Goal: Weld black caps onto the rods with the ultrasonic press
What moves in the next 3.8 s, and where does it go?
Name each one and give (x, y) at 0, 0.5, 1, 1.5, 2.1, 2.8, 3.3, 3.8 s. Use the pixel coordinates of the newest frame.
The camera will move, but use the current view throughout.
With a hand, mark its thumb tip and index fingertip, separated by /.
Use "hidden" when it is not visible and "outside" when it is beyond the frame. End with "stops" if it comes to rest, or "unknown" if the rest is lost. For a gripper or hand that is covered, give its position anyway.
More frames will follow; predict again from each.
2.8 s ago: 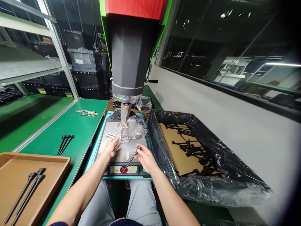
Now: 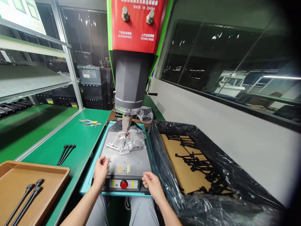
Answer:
black rod with round head: (125, 140) (125, 140) (125, 140) (125, 140) (125, 140) (127, 153) (128, 165) (122, 170)
left hand: (111, 159)/(108, 161) (107, 177)/(103, 187) (108, 188)/(105, 198) (112, 167)/(111, 167) (118, 150)/(117, 152) (117, 146)/(116, 149) (115, 159)/(112, 156) (117, 182)/(121, 177)
right hand: (143, 174)/(142, 175) (147, 182)/(144, 185) (141, 188)/(138, 191) (135, 165)/(133, 164) (129, 146)/(130, 139) (126, 135)/(125, 133) (126, 168)/(129, 162) (130, 159)/(131, 157)

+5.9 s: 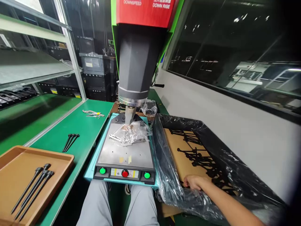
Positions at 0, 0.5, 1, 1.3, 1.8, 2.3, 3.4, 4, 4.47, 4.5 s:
black rod with round head: hidden hidden (165, 160) (123, 185) (122, 186) (126, 193) (139, 164) (133, 137) (129, 135) (129, 135)
small black cap: hidden hidden (71, 179) (115, 168) (118, 173) (119, 174) (138, 149) (134, 132) (130, 127) (130, 127)

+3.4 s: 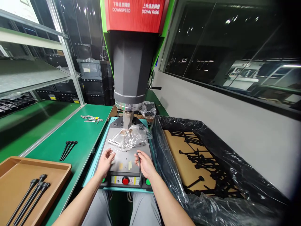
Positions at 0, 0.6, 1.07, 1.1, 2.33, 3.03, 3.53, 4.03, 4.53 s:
black rod with round head: (140, 169) (132, 141) (127, 138) stops
small black cap: (138, 153) (133, 135) (129, 131) (129, 131) hidden hidden hidden hidden hidden
left hand: (116, 152)/(113, 149) (119, 140)/(116, 141) (116, 134)/(114, 135) (116, 134)/(114, 135) (115, 139)/(113, 140) (74, 179)/(73, 173) (98, 180)/(95, 172) (98, 182)/(92, 173) (97, 187)/(94, 181)
right hand: (137, 152)/(137, 151) (130, 136)/(129, 132) (127, 131)/(126, 128) (128, 131)/(126, 129) (132, 141)/(134, 136) (176, 166)/(176, 164) (150, 179)/(155, 171) (153, 182)/(156, 172) (154, 179)/(155, 172)

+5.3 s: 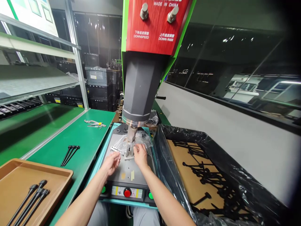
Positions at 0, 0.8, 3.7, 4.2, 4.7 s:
black rod with round head: (129, 149) (133, 150) (73, 158) stops
small black cap: hidden (133, 148) (80, 149) stops
small black cap: hidden hidden hidden outside (87, 196)
left hand: (119, 152)/(118, 152) (119, 147)/(117, 147) outside outside (86, 200)/(89, 189)

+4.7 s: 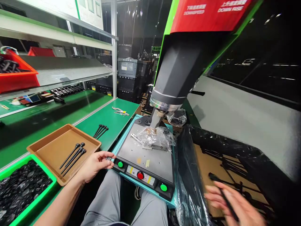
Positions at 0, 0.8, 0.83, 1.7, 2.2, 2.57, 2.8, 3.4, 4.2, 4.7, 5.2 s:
black rod with round head: (224, 197) (137, 184) (137, 184) (156, 161) (155, 137) (154, 136) (152, 136) stops
small black cap: (113, 160) (134, 171) (135, 171) (157, 150) (156, 133) (156, 131) hidden hidden hidden hidden hidden
left hand: (112, 161)/(114, 156) (132, 171)/(138, 166) (132, 171)/(138, 166) (137, 143)/(135, 142) (143, 132)/(142, 132) (144, 129)/(143, 129) (143, 129)/(142, 128) (143, 131)/(142, 131) (144, 139)/(140, 138) (124, 161)/(121, 167) (124, 164)/(119, 170)
right hand: (222, 186)/(215, 183) (137, 180)/(135, 180) (137, 180)/(135, 180) (156, 149)/(156, 149) (155, 135)/(155, 131) (152, 130)/(153, 128) (155, 130)/(152, 129) (153, 130)/(155, 128) (159, 144)/(159, 144) (166, 186)/(165, 190) (158, 185)/(156, 189)

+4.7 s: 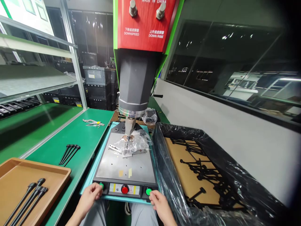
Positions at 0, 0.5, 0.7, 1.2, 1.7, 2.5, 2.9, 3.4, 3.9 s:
clear plastic film: (132, 143) (132, 143) (132, 143) (132, 143) (132, 145) (129, 141) (130, 148) stops
black rod with round head: (127, 144) (127, 144) (127, 144) (127, 144) (127, 144) (130, 143) (127, 175) (108, 178) (64, 153)
small black cap: hidden hidden hidden hidden hidden hidden (131, 161) (115, 167) (74, 142)
left hand: (103, 184)/(100, 192) (103, 187)/(99, 197) (103, 192)/(99, 202) (109, 180)/(108, 186) (118, 150)/(117, 152) (118, 143)/(116, 144) (117, 154)/(115, 153) (105, 192)/(105, 193) (68, 158)/(66, 159)
right hand: (150, 192)/(149, 197) (143, 194)/(142, 199) (142, 198)/(142, 205) (137, 187)/(135, 189) (133, 152)/(133, 148) (128, 137)/(127, 135) (130, 161)/(130, 163) (114, 171)/(114, 168) (121, 179)/(121, 174)

